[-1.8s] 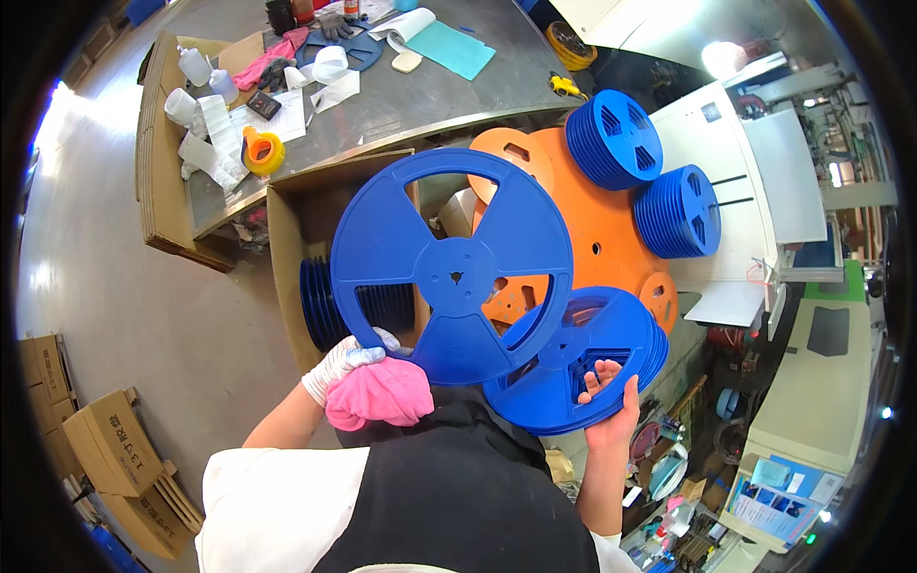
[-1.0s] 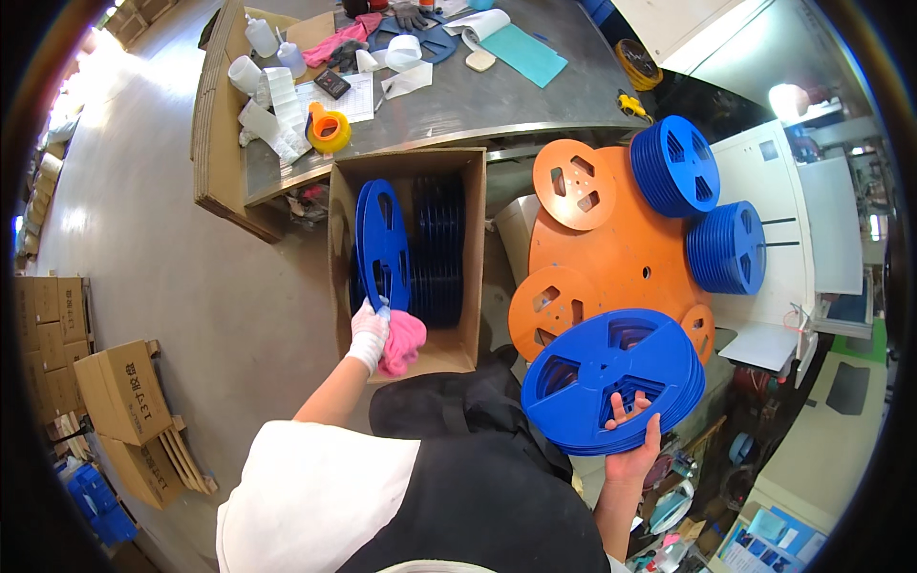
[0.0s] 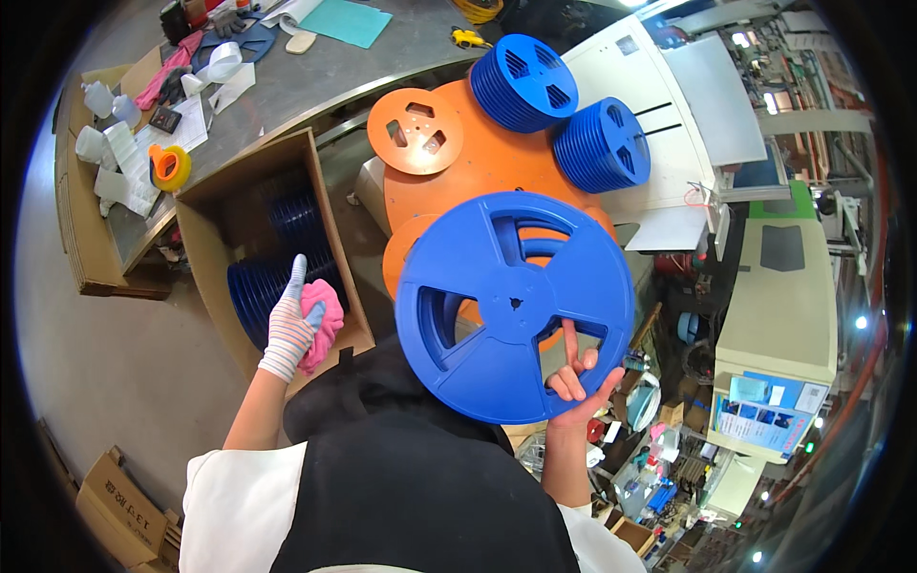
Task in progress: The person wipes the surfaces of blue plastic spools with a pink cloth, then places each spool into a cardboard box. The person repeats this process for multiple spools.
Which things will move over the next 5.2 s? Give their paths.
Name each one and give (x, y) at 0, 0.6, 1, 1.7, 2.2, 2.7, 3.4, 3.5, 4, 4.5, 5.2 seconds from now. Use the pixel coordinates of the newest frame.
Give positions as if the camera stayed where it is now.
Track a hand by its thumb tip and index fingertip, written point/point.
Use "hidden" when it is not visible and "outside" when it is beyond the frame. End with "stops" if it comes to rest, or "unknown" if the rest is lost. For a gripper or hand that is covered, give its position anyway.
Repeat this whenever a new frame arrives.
pink cloth: (322, 318) (348, 308) (342, 305) (323, 391) (308, 383) (295, 319) (316, 321) (344, 310) (353, 300) (381, 349) (326, 391)
blue plastic spool: (514, 304) (496, 308) (485, 297) (379, 253) (329, 249) (249, 247) hidden hidden hidden hidden hidden
blue plastic spool: hidden hidden hidden (521, 290) (501, 296) (503, 308) (523, 299) (524, 299) (507, 299) (480, 298) (393, 263)
left hand: (317, 309)/(305, 259) (373, 342)/(399, 329) (364, 343)/(386, 326) (317, 343)/(326, 338) (291, 335)/(298, 329) (265, 287)/(265, 289) (309, 302)/(284, 265) (341, 310)/(341, 265) (382, 341)/(409, 320) (372, 332)/(380, 316) (320, 342)/(332, 335)
right hand: (623, 367)/(591, 365) (620, 364)/(579, 360) (624, 348)/(577, 336) (602, 331)/(566, 324) (593, 327)/(559, 323) (591, 343)/(558, 338) (618, 365)/(582, 364) (630, 369)/(595, 374) (628, 366)/(586, 373) (631, 337)/(585, 320) (603, 340)/(567, 332)

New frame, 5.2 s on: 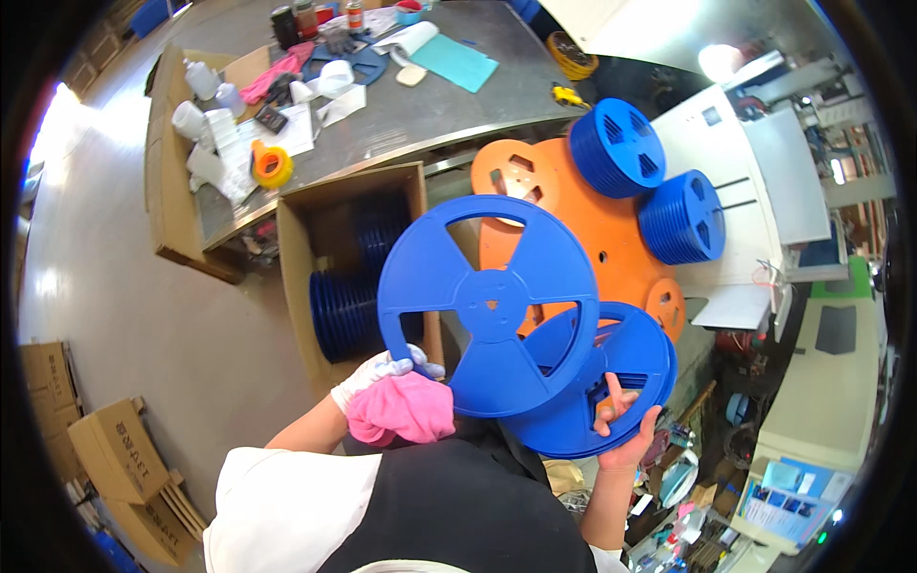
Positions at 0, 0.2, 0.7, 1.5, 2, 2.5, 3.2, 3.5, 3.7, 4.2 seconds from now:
pink cloth: (401, 408) (395, 408) (356, 380) (385, 339) (428, 324) (440, 338) (418, 401) (401, 402) (398, 400) (381, 397)
blue plastic spool: (490, 305) (477, 300) (347, 276) (356, 270) hidden hidden hidden hidden hidden hidden
blue plastic spool: (585, 372) (578, 372) (568, 360) (581, 364) (586, 350) (578, 354) (513, 315) (491, 300) (481, 294) (419, 285)
blue plastic spool: hidden hidden hidden hidden hidden hidden (618, 376) (596, 372) (585, 366) (579, 351)
left hand: (408, 363)/(419, 359) (399, 363)/(411, 359) (334, 345)/(334, 337) (368, 313)/(346, 293) (448, 358)/(493, 340) (460, 373)/(487, 365) (427, 359)/(439, 362) (409, 355)/(422, 357) (403, 354)/(415, 354) (369, 355)/(378, 350)
right hand: (662, 405)/(631, 393) (658, 394)/(627, 380) (649, 383)/(622, 371) (659, 400)/(633, 383) (681, 412)/(657, 404) (685, 420)/(652, 404) (659, 376)/(639, 368) (648, 378)/(621, 379) (638, 376)/(615, 377) (647, 376)/(623, 375)

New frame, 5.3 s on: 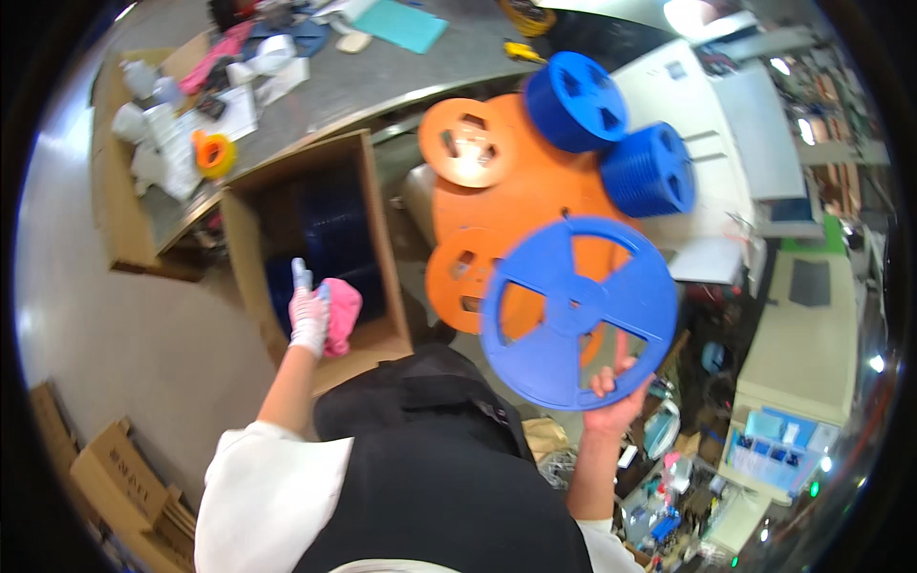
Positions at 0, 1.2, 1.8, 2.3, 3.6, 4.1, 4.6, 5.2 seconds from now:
pink cloth: (338, 312) (416, 276) (401, 285) (396, 305) (398, 311) (426, 363) (383, 395) (368, 397)
blue plastic spool: (576, 305) (477, 318) (459, 305) (463, 304) (502, 276) (512, 258) (458, 274) (427, 274)
left hand: (325, 287)/(297, 260) (432, 303)/(413, 261) (423, 312)/(433, 280) (436, 321)/(439, 293) (394, 351)/(410, 319) (416, 337)/(421, 323) (369, 356)/(392, 352) (354, 359)/(374, 358)
right hand: (651, 371)/(627, 362) (602, 348)/(570, 371) (540, 296)/(513, 300) (554, 304)/(538, 336) (647, 324)/(612, 356) (656, 311)/(590, 289) (610, 324)/(592, 292) (575, 308)/(556, 281)

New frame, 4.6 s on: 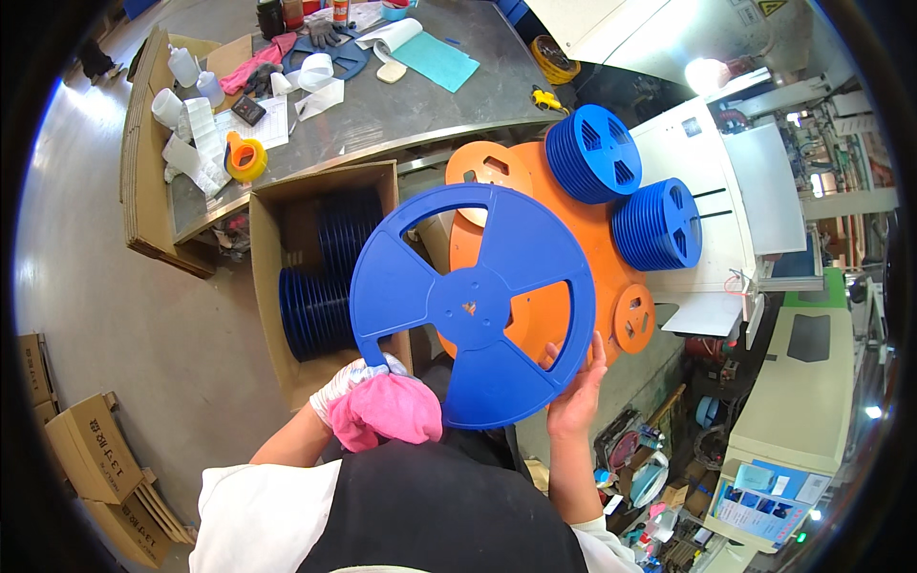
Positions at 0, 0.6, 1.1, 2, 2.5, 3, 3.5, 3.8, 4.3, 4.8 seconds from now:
pink cloth: (385, 411) (371, 412) (320, 345) (347, 358) (379, 392) (385, 393) (378, 391) (357, 378) (320, 293) (509, 320)
blue plastic spool: (470, 307) (441, 304) (282, 271) hidden hidden hidden hidden hidden hidden hidden
stack of blue spools: (593, 153) (593, 153) (593, 153) (593, 153) (593, 153) (597, 159) (590, 174) (588, 199) (498, 301) (535, 344)
blue plastic spool: hidden hidden hidden hidden hidden hidden hidden hidden (498, 295) (529, 337)
left hand: (378, 372)/(399, 372) (363, 374)/(381, 376) (295, 318)/(294, 319) (345, 344)/(312, 334) (391, 390)/(364, 384) (393, 372)/(367, 366) (394, 377)/(374, 368) (362, 390)/(346, 371) (316, 309)/(295, 277) (482, 376)/(515, 339)
right hand: (606, 365)/(593, 335) (576, 348)/(559, 323) (558, 371)/(547, 351) (546, 352)/(532, 341) (572, 183)/(586, 176) (542, 154)/(548, 155) (544, 205)/(550, 192) (556, 238)/(555, 228) (615, 345)/(592, 333) (637, 424)/(610, 413)

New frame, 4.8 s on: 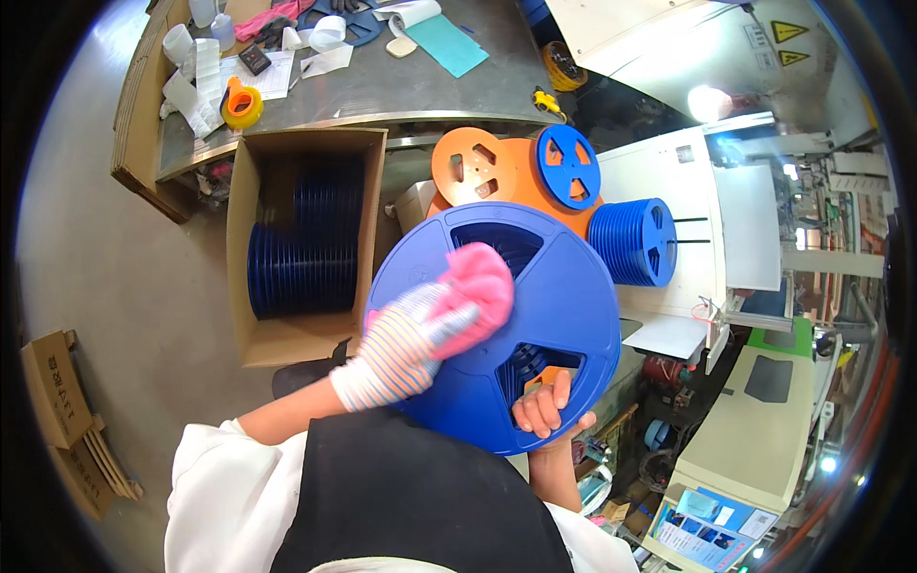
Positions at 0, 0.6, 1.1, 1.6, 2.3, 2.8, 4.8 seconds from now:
pink cloth: (473, 294) (524, 328) (401, 273) (356, 297) (297, 356) (284, 371) (350, 290)
stack of blue spools: (494, 327) (509, 342) (492, 342) (495, 326) (495, 335) (492, 338) (496, 356)
blue plastic spool: (490, 315) (506, 334) (484, 333) (486, 307) (355, 217) (348, 240) hidden
blue plastic spool: hidden hidden hidden hidden (481, 323) (475, 327) (492, 352)
left hand: (438, 347)/(476, 313) (476, 362)/(508, 347) (395, 309)/(409, 289) (364, 361)/(401, 334) (285, 309)/(308, 306) (279, 331)/(298, 327) (354, 334)/(383, 303)
right hand: (589, 420)/(562, 404) (586, 432)/(563, 413) (583, 422)/(560, 406) (592, 391)/(572, 378) (572, 383)/(553, 363) (566, 387)/(549, 366) (583, 452)/(563, 441)

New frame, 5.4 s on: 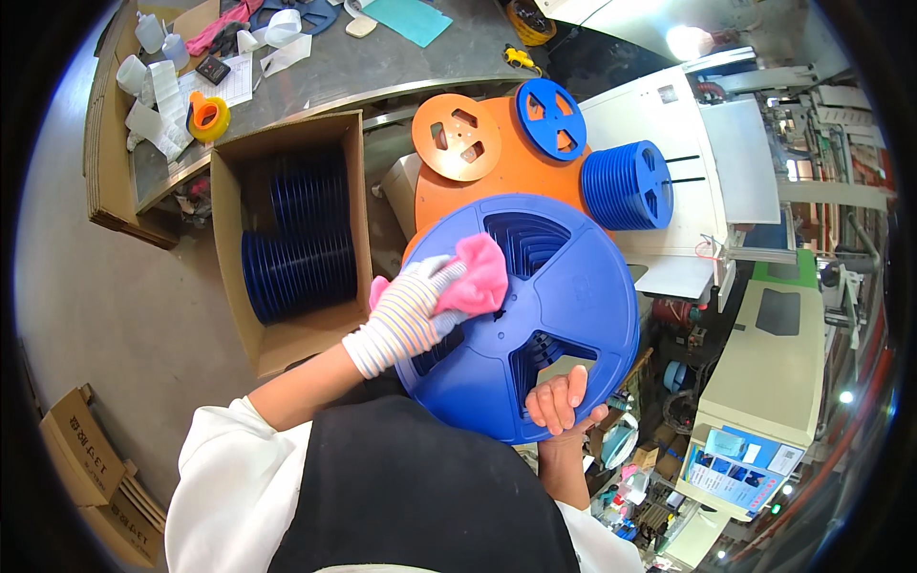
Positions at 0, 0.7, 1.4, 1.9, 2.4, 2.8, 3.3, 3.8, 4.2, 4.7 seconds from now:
pink cloth: (474, 275) (496, 307) (369, 288) (353, 296) (312, 363) (310, 371) (345, 334) (390, 303) (395, 286) (397, 361)
stack of blue spools: (510, 317) (522, 322) (523, 310) (523, 313) (512, 319) (504, 314) (542, 330) (588, 338) (552, 318) (559, 342)
blue plastic spool: (500, 314) (513, 315) (520, 302) (494, 292) (374, 220) (355, 233) (377, 225) (481, 228) stops
blue plastic spool: hidden hidden hidden hidden (501, 308) (493, 304) (534, 319) (589, 335) (550, 315) (514, 306)
left hand: (451, 316)/(454, 269) (475, 322)/(486, 305) (379, 334)/(420, 319) (376, 342)/(396, 323) (304, 310)/(322, 305) (302, 323)/(318, 315) (344, 288)/(353, 281) (398, 296)/(396, 246) (414, 333)/(456, 324) (401, 335)/(416, 323)
right hand: (602, 413)/(578, 404) (601, 422)/(577, 410) (625, 387)/(602, 382) (616, 351)/(584, 328) (587, 341)/(572, 319) (586, 342)/(569, 321) (617, 367)/(604, 347) (655, 427)/(642, 408) (646, 401)/(627, 384) (632, 375)/(601, 339)

